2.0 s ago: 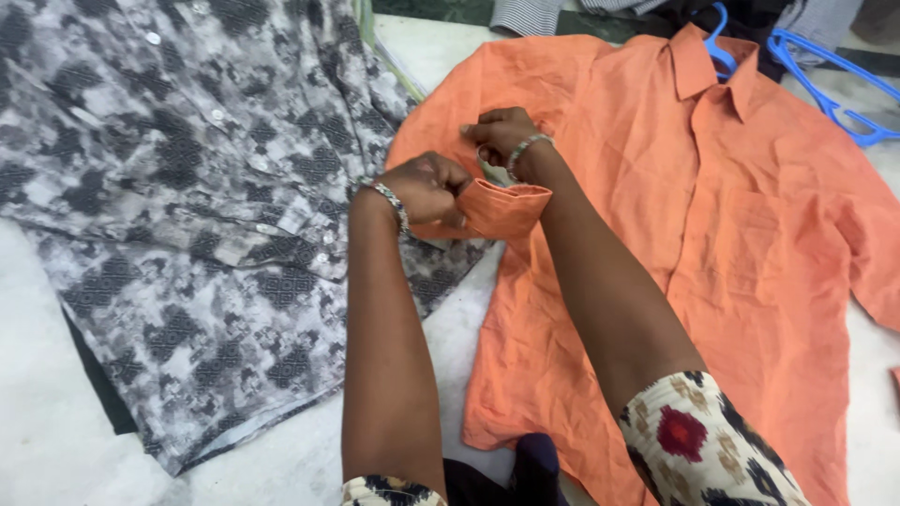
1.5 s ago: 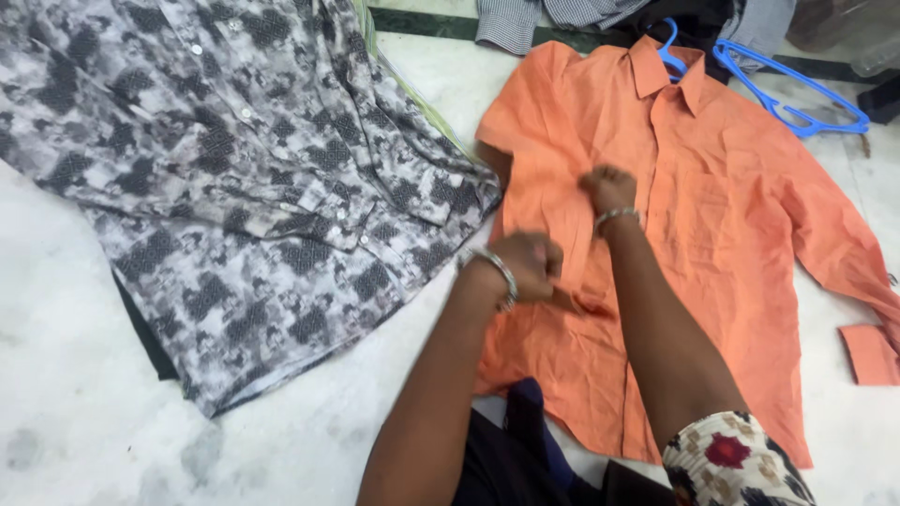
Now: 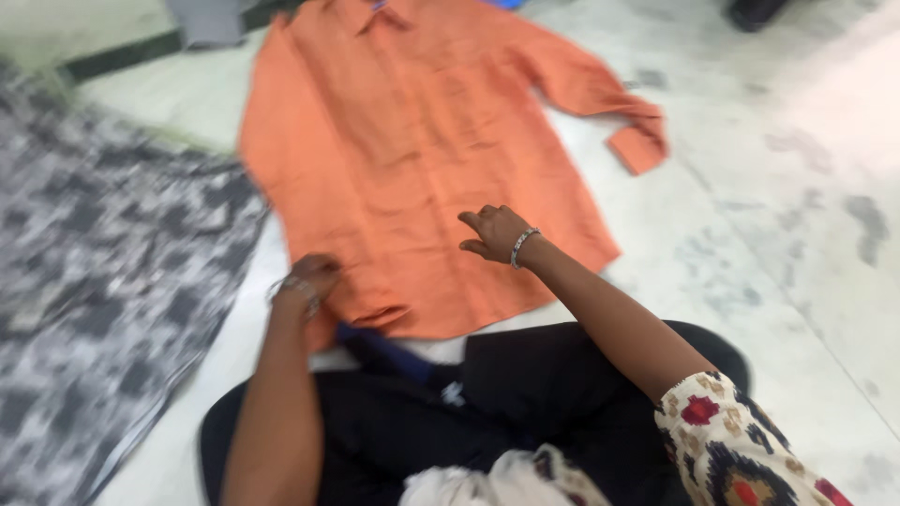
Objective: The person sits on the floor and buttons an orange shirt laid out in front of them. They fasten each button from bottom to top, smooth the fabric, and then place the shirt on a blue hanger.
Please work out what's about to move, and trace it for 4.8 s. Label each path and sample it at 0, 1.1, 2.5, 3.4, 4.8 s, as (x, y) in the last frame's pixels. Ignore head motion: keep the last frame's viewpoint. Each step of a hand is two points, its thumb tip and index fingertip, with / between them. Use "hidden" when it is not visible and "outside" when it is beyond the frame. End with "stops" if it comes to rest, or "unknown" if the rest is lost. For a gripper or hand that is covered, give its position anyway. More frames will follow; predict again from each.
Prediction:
orange long-sleeved shirt: (419, 157) (419, 120) (462, 117) (418, 128) (423, 154)
left hand: (343, 265)/(339, 256) (617, 243)/(610, 214) (639, 254)/(629, 246) (642, 227)/(633, 220) (536, 247)/(520, 241)
right hand: (468, 249)/(469, 219) (668, 144)/(676, 137) (733, 164)/(743, 155) (753, 166)/(751, 166) (570, 243)/(569, 243)

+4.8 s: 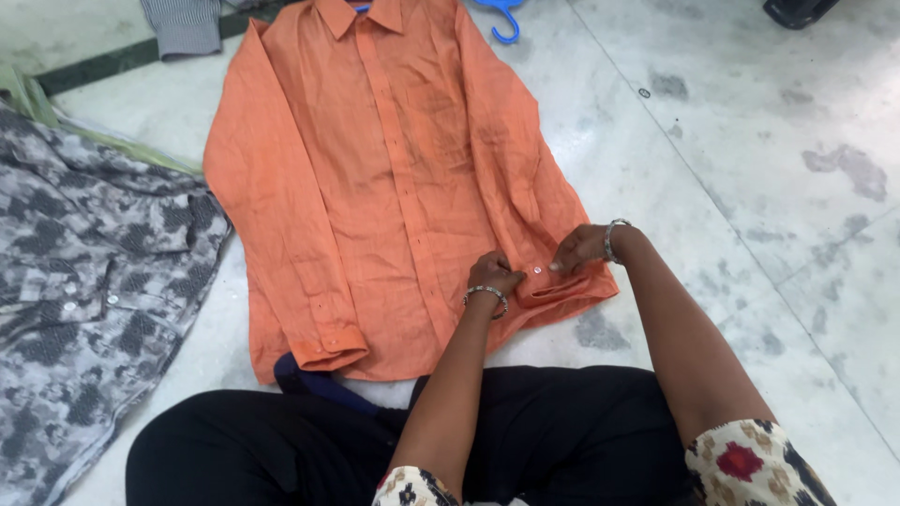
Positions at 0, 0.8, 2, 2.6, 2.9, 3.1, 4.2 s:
orange long-sleeved shirt: (402, 180) (445, 189) (430, 223) (433, 228) (437, 232) (437, 235) (436, 245)
left hand: (524, 274)/(507, 267) (497, 305)/(481, 278) (457, 300)/(450, 283) (460, 291)/(459, 290) (462, 288)/(460, 285) (460, 286)/(459, 284) (455, 292)/(460, 285)
right hand: (558, 271)/(559, 269) (554, 267)/(559, 250) (477, 280)/(481, 280) (478, 292)/(483, 290) (480, 291)/(483, 286) (477, 290)/(479, 285) (474, 288)/(474, 284)

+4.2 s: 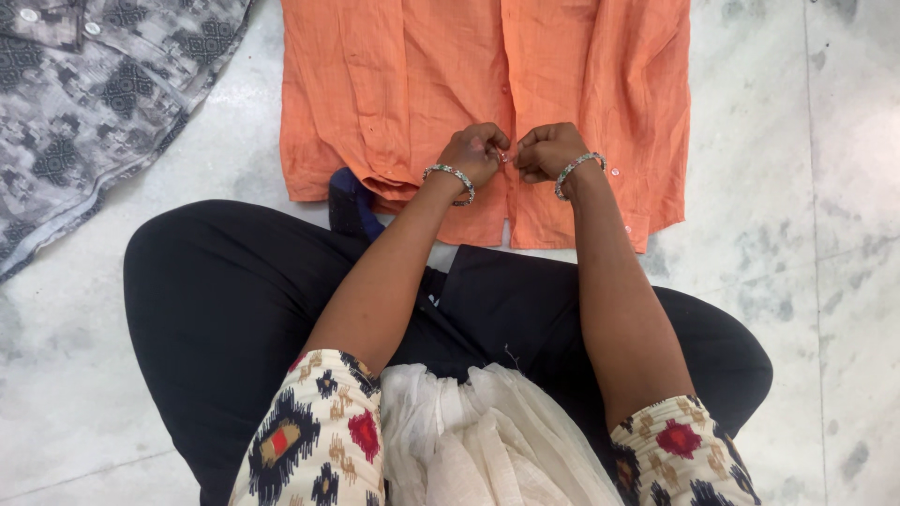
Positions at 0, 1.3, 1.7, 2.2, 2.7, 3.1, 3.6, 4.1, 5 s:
orange long-sleeved shirt: (495, 82) (495, 80) (493, 82) (496, 84) (494, 85) (492, 86) (496, 70) (492, 47) (497, 29)
left hand: (490, 153)/(499, 147) (491, 149)/(487, 138) (508, 150)/(486, 141) (504, 154)/(487, 145) (494, 148)/(486, 142) (498, 145)/(491, 136) (477, 176)/(452, 114) (341, 86)/(290, 35) (331, 107)/(333, 94)
right hand: (518, 159)/(520, 154) (509, 166)/(513, 153) (509, 166)/(515, 152) (515, 166)/(514, 152) (511, 159)/(514, 151) (522, 147)/(516, 148) (547, 134)/(560, 130) (646, 139)/(649, 139) (516, 226)/(541, 148)

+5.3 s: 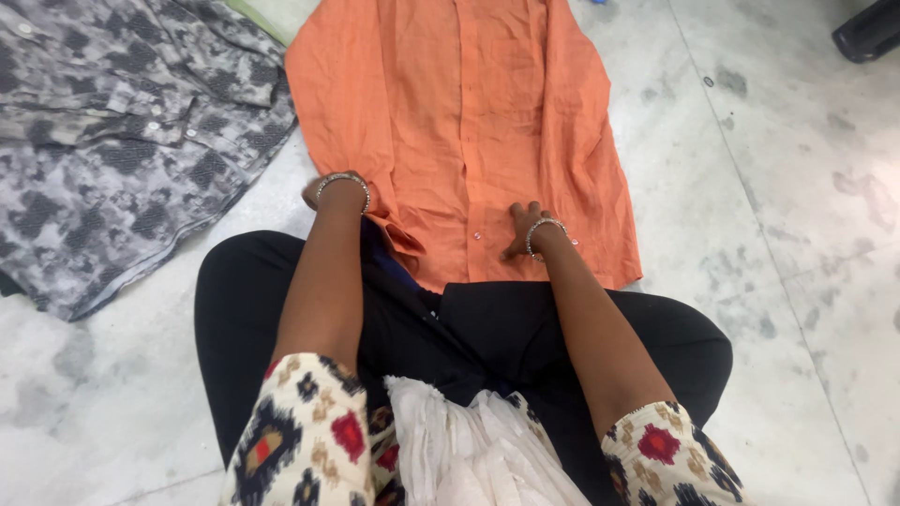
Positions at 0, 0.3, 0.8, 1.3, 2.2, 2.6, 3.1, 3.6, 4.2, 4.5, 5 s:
orange long-sleeved shirt: (463, 124) (462, 127) (467, 132) (466, 137) (463, 145) stops
left hand: (354, 194)/(348, 188) (441, 182)/(446, 175) (465, 185)/(466, 172) (472, 175)/(471, 172) (467, 176)/(468, 177) (467, 179)/(469, 180) (465, 175)/(464, 171) (471, 180)/(463, 179) (464, 182)/(465, 173) (461, 182)/(467, 174) (475, 187)/(471, 176)
right hand: (503, 261)/(514, 210) (496, 220)/(514, 203) (471, 187)/(486, 175) (483, 178)/(483, 181) (484, 175)/(482, 176) (484, 171)/(482, 173) (478, 178)/(481, 177) (478, 191)/(481, 182) (477, 187)/(479, 180) (477, 185)/(480, 182) (482, 193)/(477, 181)

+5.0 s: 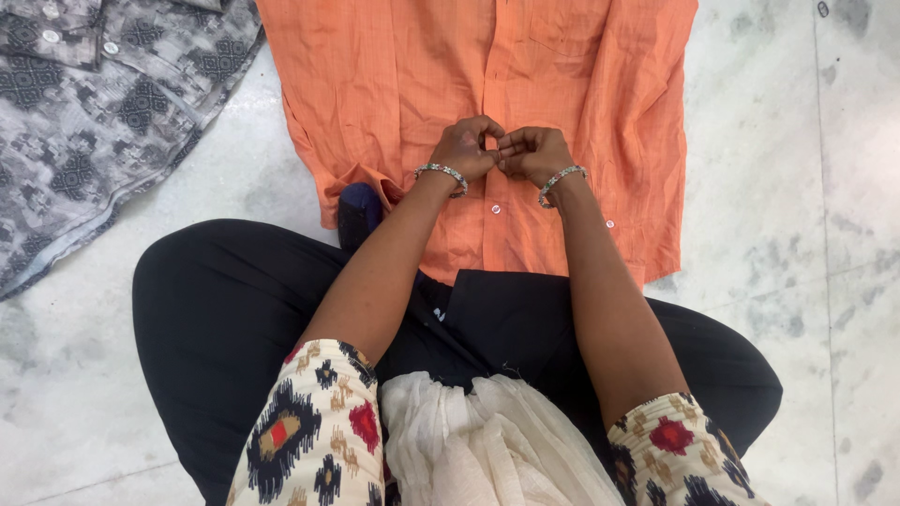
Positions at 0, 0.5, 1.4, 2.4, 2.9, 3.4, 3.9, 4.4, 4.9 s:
left hand: (499, 155)/(496, 137) (487, 149)/(494, 137) (490, 145)/(494, 136) (484, 139)/(488, 135) (483, 140)/(487, 134) (487, 143)/(484, 129) (489, 143)/(483, 132) (481, 139)/(477, 133) (496, 160)/(485, 134)
right hand: (506, 164)/(502, 146) (506, 154)/(502, 146) (497, 161)/(505, 153) (498, 146)/(502, 151) (493, 148)/(501, 149) (497, 152)/(504, 152) (494, 155)/(503, 151) (493, 150)/(502, 149) (498, 145)/(504, 152)

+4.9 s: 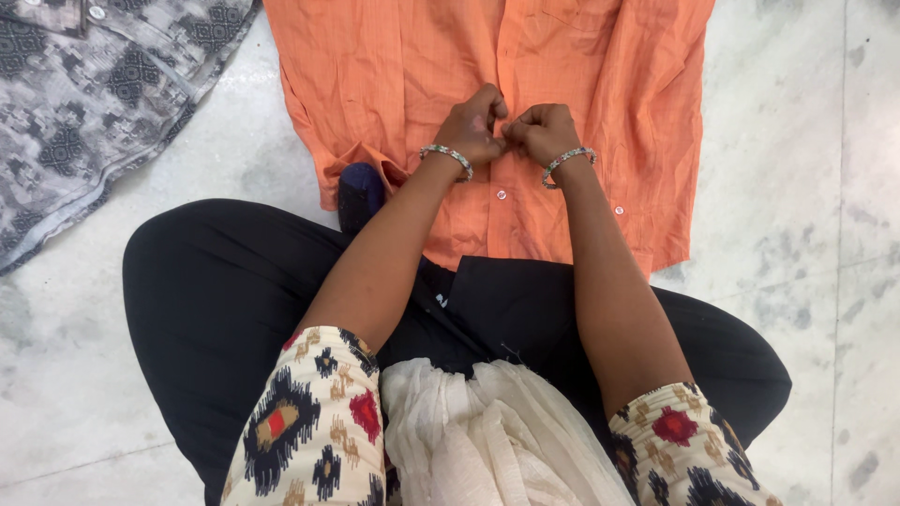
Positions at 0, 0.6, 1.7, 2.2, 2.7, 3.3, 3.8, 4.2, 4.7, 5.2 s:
orange long-sleeved shirt: (496, 84) (497, 84) (498, 84) (496, 81) (504, 62) (566, 43) (586, 53) (586, 53) (581, 33) (586, 34)
left hand: (505, 143)/(495, 116) (491, 132)/(488, 120) (496, 133)/(486, 123) (496, 132)/(482, 124) (510, 186)/(492, 142) (494, 287)/(495, 235) (492, 282)/(489, 243) (507, 190)/(505, 164) (489, 238)/(495, 203) (480, 247)/(478, 211)
right hand: (508, 127)/(514, 135) (509, 125)/(510, 132) (511, 125)/(515, 129) (512, 125)/(513, 126) (513, 135)/(516, 123) (540, 230)/(555, 192) (549, 262)/(561, 227) (564, 234)/(567, 215) (551, 228)/(569, 179) (529, 205)/(566, 153)

